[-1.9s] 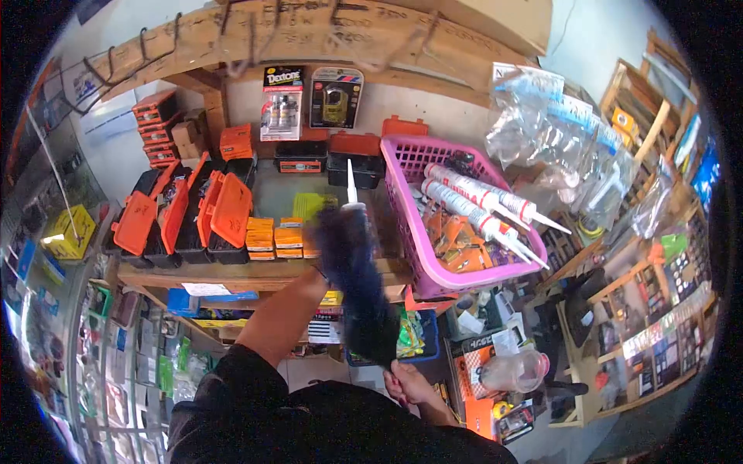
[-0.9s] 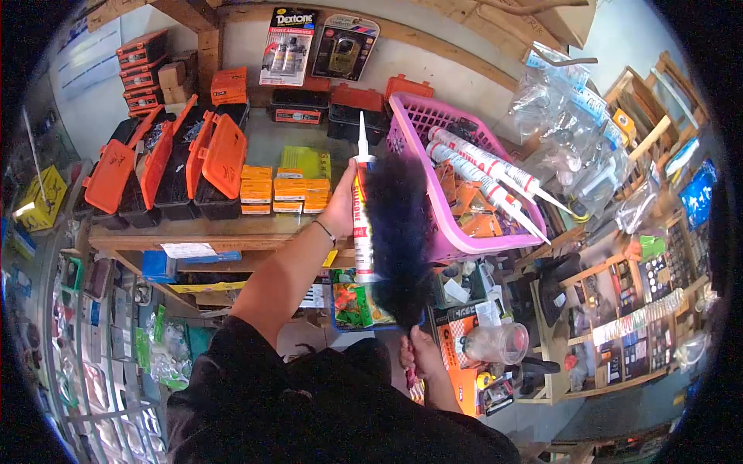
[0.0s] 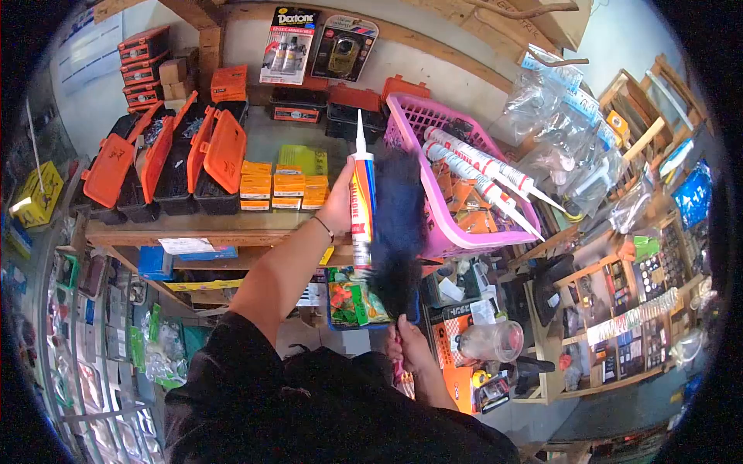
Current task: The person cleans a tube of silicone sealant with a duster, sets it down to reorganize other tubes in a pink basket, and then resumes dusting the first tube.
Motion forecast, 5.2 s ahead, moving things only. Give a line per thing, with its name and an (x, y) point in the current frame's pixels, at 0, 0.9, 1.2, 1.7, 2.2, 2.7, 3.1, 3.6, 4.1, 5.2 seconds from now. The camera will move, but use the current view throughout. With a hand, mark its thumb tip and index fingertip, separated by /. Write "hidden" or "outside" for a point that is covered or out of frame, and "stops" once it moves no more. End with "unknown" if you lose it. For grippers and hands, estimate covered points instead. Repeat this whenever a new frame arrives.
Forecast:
black and blue feather duster with pink handle: (397, 238) (395, 239) (394, 237) (369, 249) (362, 257) (400, 247) (364, 257) (369, 253) (394, 243) (396, 236)
white silicone sealant tube with colorful label: (362, 211) (359, 210) (357, 212) (362, 193) (371, 201) (366, 216) (367, 189) (368, 190) (365, 211) (360, 214)
right hand: (402, 318)/(395, 340) (405, 321)/(395, 344) (405, 324)/(395, 345) (398, 330)/(391, 350) (403, 336)/(397, 356) (402, 330)/(393, 351) (400, 336)/(394, 357) (396, 336)/(391, 357) (404, 323)/(396, 347) (408, 321)/(400, 340)

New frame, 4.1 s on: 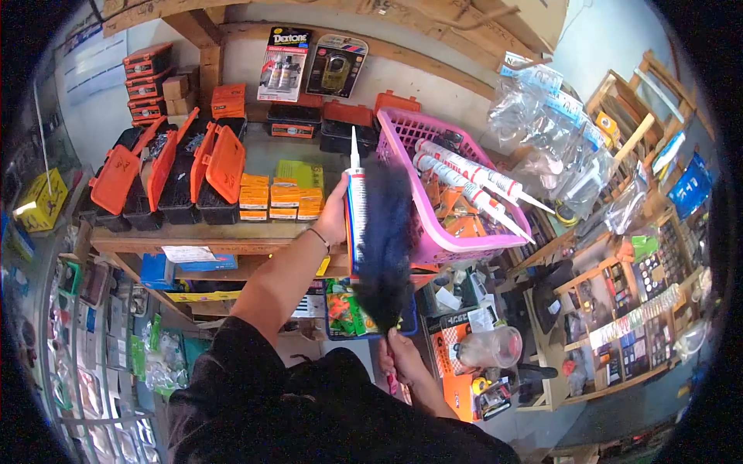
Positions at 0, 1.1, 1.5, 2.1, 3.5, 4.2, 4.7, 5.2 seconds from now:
black and blue feather duster with pink handle: (385, 249) (388, 243) (357, 255) (352, 253) (368, 254) (352, 253) (355, 259) (385, 246)
white silicone sealant tube with colorful label: (358, 220) (353, 222) (352, 201) (361, 206) (353, 199) (366, 204) (346, 199) (365, 225)
left hand: (346, 175)/(367, 183) (342, 173)/(373, 178) (343, 175)/(369, 178) (352, 186)/(370, 189) (341, 175)/(365, 183) (353, 170)/(384, 182) (323, 178)/(357, 184) (362, 173)/(387, 180)
right hand: (397, 327)/(390, 350) (401, 325)/(394, 344) (394, 333)/(389, 354) (390, 328)/(386, 350) (401, 328)/(398, 350) (403, 325)/(401, 346) (401, 333)/(403, 351) (406, 320)/(403, 338)

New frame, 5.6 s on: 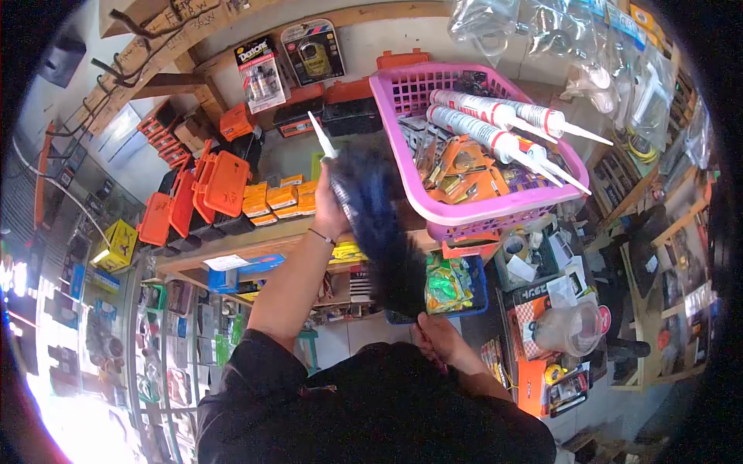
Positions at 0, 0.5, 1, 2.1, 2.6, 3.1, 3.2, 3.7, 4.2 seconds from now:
black and blue feather duster with pink handle: (380, 238) (396, 230) (383, 234) (369, 240) (384, 229) (371, 246) (384, 231) (379, 231) (379, 250)
white silicone sealant tube with colorful label: (345, 203) (352, 202) (345, 186) (351, 185) (348, 187) (354, 184) (347, 183) (344, 182) (350, 189)
left hand: (324, 160)/(358, 153) (317, 160)/(359, 164) (325, 165)/(358, 158) (332, 165)/(354, 163) (336, 166)/(360, 161) (333, 167)/(361, 169) (340, 171)/(363, 162) (330, 165)/(362, 156) (338, 174)/(365, 175)
right hand: (420, 316)/(419, 336) (433, 306)/(427, 327) (433, 309)/(427, 329) (423, 316)/(421, 336) (426, 311)/(424, 334) (430, 317)/(431, 341) (430, 316)/(431, 339) (431, 314)/(428, 337) (429, 327)/(429, 348)

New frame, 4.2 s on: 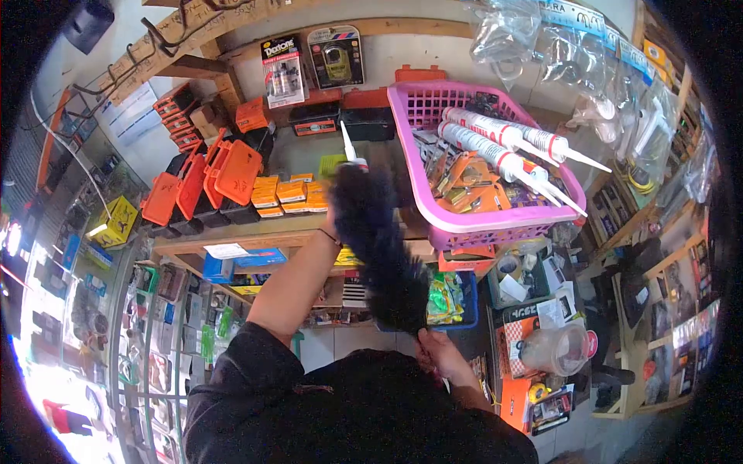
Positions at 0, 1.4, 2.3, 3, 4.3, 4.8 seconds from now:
black and blue feather duster with pink handle: (381, 253) (367, 271) (369, 238) (316, 268) (290, 308) (286, 325)
white silicone sealant tube with colorful label: (359, 191) (329, 293) (313, 306) (297, 316) (185, 324) (182, 322)
left hand: (350, 176)/(375, 180) (354, 237)/(382, 244) (300, 270)/(337, 279) (272, 275)/(312, 272) (162, 314)/(171, 303) (167, 319)/(181, 307)
right hand: (422, 332)/(421, 352) (470, 337)/(488, 349) (449, 320)/(476, 333) (404, 279)/(434, 281) (380, 302)/(405, 288) (373, 287)/(395, 273)

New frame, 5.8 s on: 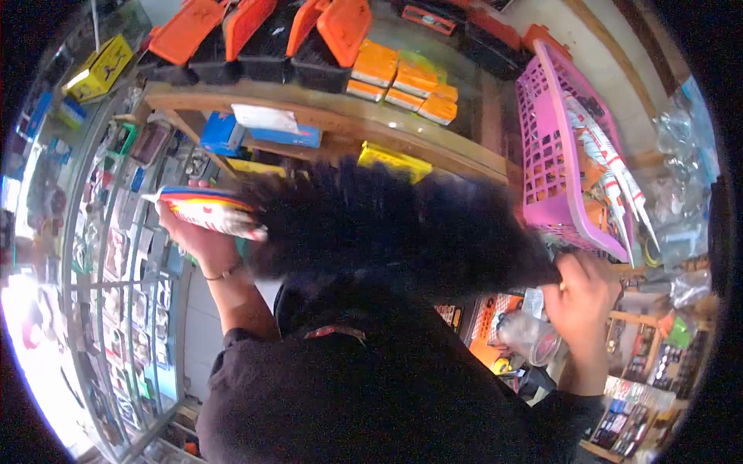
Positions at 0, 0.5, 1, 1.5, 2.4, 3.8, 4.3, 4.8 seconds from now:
black and blue feather duster with pink handle: (397, 234) (425, 209) (420, 197) (415, 186) stops
white silicone sealant tube with colorful label: (207, 211) (215, 193) (277, 243) (360, 170) (551, 130) (504, 29) (489, 24) (478, 29)
left hand: (161, 201)/(182, 186) (149, 170)/(180, 137) (227, 205)/(268, 180) (381, 161)/(382, 105) (573, 110)/(560, 80) (523, 23)/outside (512, 12)/outside (501, 13)/outside
right hand: (546, 275)/(564, 272) (447, 270)/(453, 283) (403, 164)/(408, 164) (408, 230)/(416, 213) (569, 132)/(595, 107) (470, 67)/(486, 71) (470, 65)/(484, 60) (481, 71)/(505, 63)

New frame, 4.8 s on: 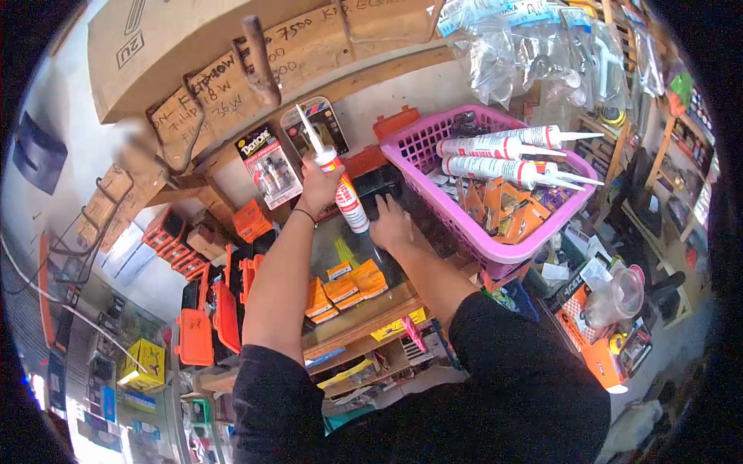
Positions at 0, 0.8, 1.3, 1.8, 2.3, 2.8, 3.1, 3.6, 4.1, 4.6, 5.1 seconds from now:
white silicone sealant tube with colorful label: (345, 194) (345, 194) (343, 194) (334, 204) (338, 200) (333, 174) stops
left hand: (340, 169)/(314, 154) (340, 168)/(310, 153) (341, 170)/(313, 157) (328, 179)/(303, 169) (333, 173)/(306, 165) (383, 182)/(376, 168) (360, 165)/(356, 163) (359, 172)/(358, 159) (361, 166)/(359, 156) (372, 158)/(365, 152) (367, 151)/(357, 148)
right hand: (376, 219)/(382, 194) (371, 203)/(368, 187) (372, 200)/(371, 191) (368, 203)/(368, 191) (367, 203)/(370, 193) (368, 204)/(371, 189) (368, 205)/(371, 189) (365, 204)/(372, 187) (359, 205)/(372, 187) (357, 204)/(372, 183) (361, 204)/(375, 176)

